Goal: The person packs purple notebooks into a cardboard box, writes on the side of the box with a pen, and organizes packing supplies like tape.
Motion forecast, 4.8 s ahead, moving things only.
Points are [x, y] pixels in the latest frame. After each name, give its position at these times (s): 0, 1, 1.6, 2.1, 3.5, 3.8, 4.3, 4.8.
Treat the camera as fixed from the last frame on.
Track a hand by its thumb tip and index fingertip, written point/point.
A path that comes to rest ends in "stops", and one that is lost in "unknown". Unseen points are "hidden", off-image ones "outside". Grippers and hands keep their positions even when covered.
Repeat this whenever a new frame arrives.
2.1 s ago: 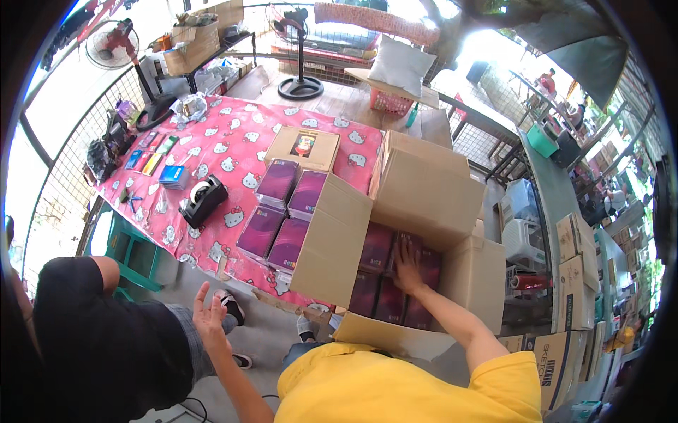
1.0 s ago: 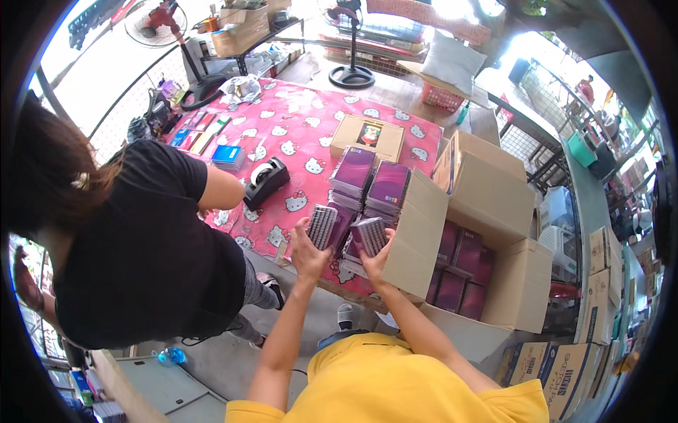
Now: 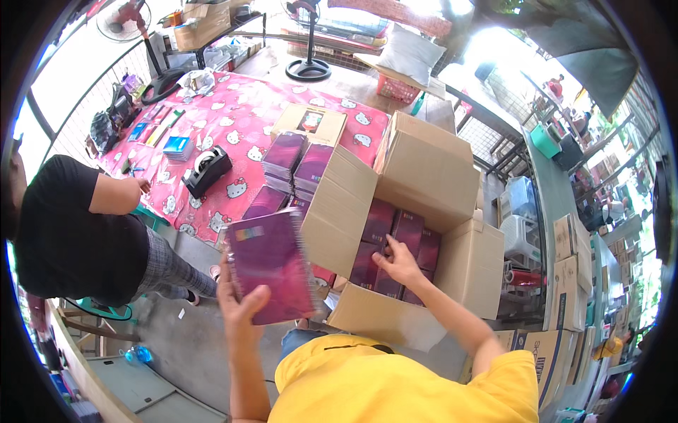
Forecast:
purple spiral notebook pack: [270, 266] [403, 278] stops
purple spiral notebook pack: [315, 164] [315, 164] [315, 164] [320, 170] hidden [436, 244] stops
purple spiral notebook pack: [284, 152] [284, 152] [284, 152] [288, 152] [418, 254] [436, 286] [422, 289] [432, 282]
left hand: [266, 289]/[242, 241] [287, 244]/[277, 223] [270, 151]/[258, 147] [285, 154]/[272, 149] [416, 256]/[398, 225] [426, 267]/[416, 239] [279, 211]/[282, 188] [244, 209]/[250, 186]
right hand: [377, 260]/[385, 241] [392, 289]/[391, 262] [333, 123]/[337, 122] [318, 159]/[344, 160] [443, 239]/[444, 215] [440, 285]/[451, 254] [411, 284]/[433, 261] [417, 282]/[444, 260]

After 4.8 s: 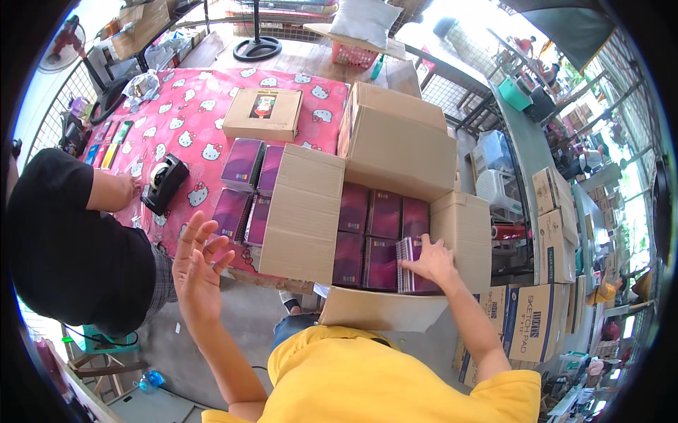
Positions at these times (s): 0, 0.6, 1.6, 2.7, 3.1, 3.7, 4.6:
purple spiral notebook stack: [258, 220] [258, 220] [265, 228] [424, 212] [366, 198] [365, 192] [365, 192]
purple spiral notebook stack: [231, 214] [231, 214] [230, 231] [217, 334] [317, 294] [416, 206] [403, 199]
left hand: [196, 251]/[198, 214] [194, 242]/[192, 227] [223, 229]/[230, 229] [206, 336]/[226, 298] [264, 322]/[286, 275] [374, 220]/[372, 219] [310, 246]/[286, 219]
right hand: [402, 266]/[426, 237] [396, 267]/[405, 247] [276, 225]/[273, 232] [440, 221]/[428, 214] [392, 203]/[378, 198] [422, 197]/[405, 199] [262, 130]/[282, 128]

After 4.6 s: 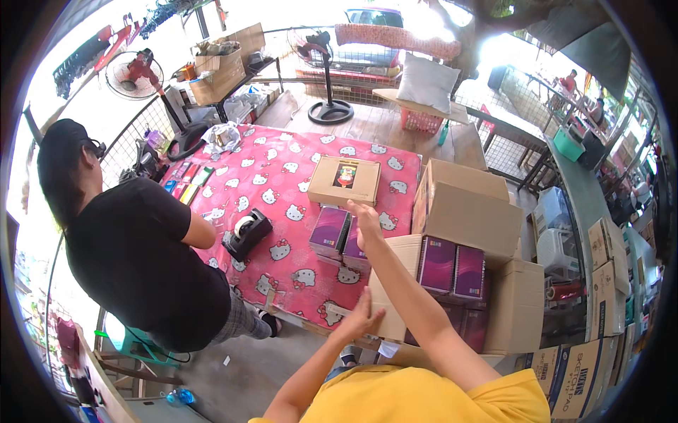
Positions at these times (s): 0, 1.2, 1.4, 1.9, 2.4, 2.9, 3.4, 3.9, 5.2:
purple spiral notebook stack: [355, 242] [331, 247] [353, 253] [462, 316] [423, 317] stops
purple spiral notebook stack: [331, 231] [280, 256] [250, 277] [302, 351] [346, 370] [488, 325] [457, 321] stops
purple spiral notebook pack: hidden hidden hidden [348, 253] [348, 253] [348, 253] [348, 253] [348, 253] [331, 241]
purple spiral notebook pack: hidden hidden [325, 248] [325, 248] [325, 248] [325, 248] [325, 248] [325, 248] [230, 369]
left hand: [381, 310]/[362, 285] [268, 264]/[281, 256] [243, 285]/[264, 268] [280, 351]/[316, 329] [297, 381]/[315, 350] [490, 324]/[450, 302] [414, 329]/[399, 301] [315, 264]/[298, 254] [230, 397]/[228, 380]
right hand: [346, 208]/[361, 206] [346, 243]/[340, 238] [393, 248]/[367, 244] [488, 305]/[467, 304] [435, 306]/[425, 303] [501, 320]/[484, 314] [463, 307]/[453, 311] [387, 255]/[389, 234] [338, 232]/[341, 223]

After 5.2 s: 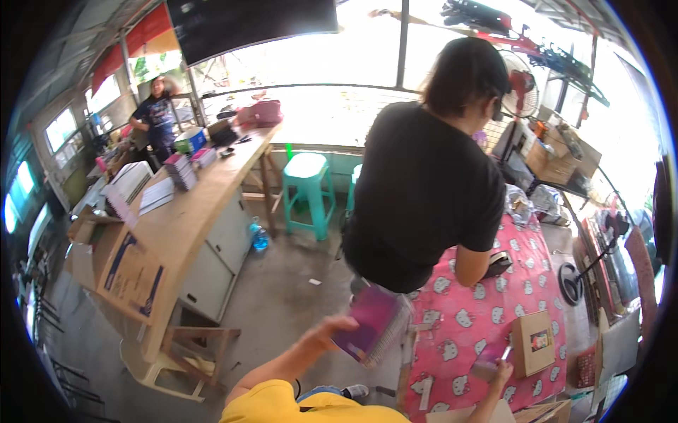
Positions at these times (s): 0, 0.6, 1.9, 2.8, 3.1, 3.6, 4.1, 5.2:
purple spiral notebook pack: [492, 361] [518, 323] hidden outside outside outside outside outside
purple spiral notebook pack: [372, 324] hidden [386, 414] [360, 372] [379, 354] [392, 344] outside outside
right hand: [498, 362]/[505, 360] [523, 338]/[522, 326] unknown

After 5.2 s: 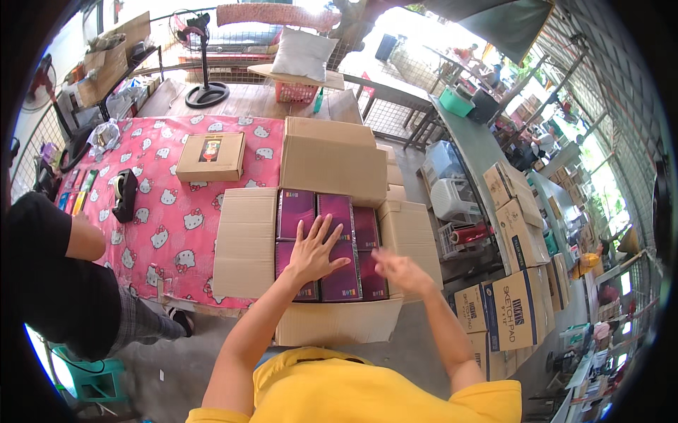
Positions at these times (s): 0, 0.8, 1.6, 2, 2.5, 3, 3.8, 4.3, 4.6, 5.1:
left hand: [352, 262]/[343, 225] [322, 263]/[305, 228] [334, 294]/[307, 260] [328, 317]/[315, 288] [327, 315]/[318, 287] [302, 340]/[284, 317] unknown
right hand: [377, 278]/[377, 257] [335, 239]/[353, 214] [302, 225]/[308, 198] [298, 272]/[288, 243] [292, 220]/[305, 196] [283, 238]/[290, 209] [266, 326]/[257, 306] outside outside outside

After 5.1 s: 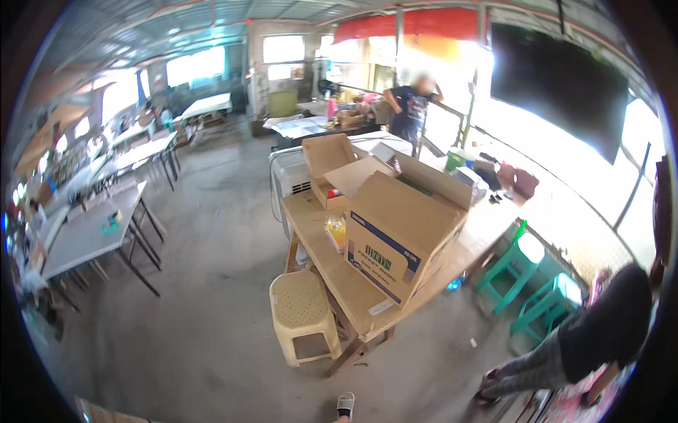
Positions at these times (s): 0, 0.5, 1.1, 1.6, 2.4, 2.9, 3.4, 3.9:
blue packing tape dispenser with yellowish roll: [113, 218] [113, 218] [113, 218] [113, 218] [122, 211] [135, 211] [140, 292] [154, 378]
small green plastic basket of pens: [110, 226] [110, 226] [110, 226] [110, 226] [110, 226] [125, 218] [144, 283] [168, 363]
left hand: outside [234, 399]/[229, 393] [154, 363]/[156, 367] [104, 305]/[107, 310] [96, 271]/[98, 276] [101, 242]/[103, 245] [141, 236]/[147, 232] [118, 236]/[118, 244]
right hand: [407, 402]/[408, 400] [308, 381]/[316, 374] [252, 349]/[261, 352] [146, 232]/[151, 227] [117, 218]/[114, 209] [126, 216]/[126, 205] [135, 279]/[142, 273] [151, 357]/[157, 366]

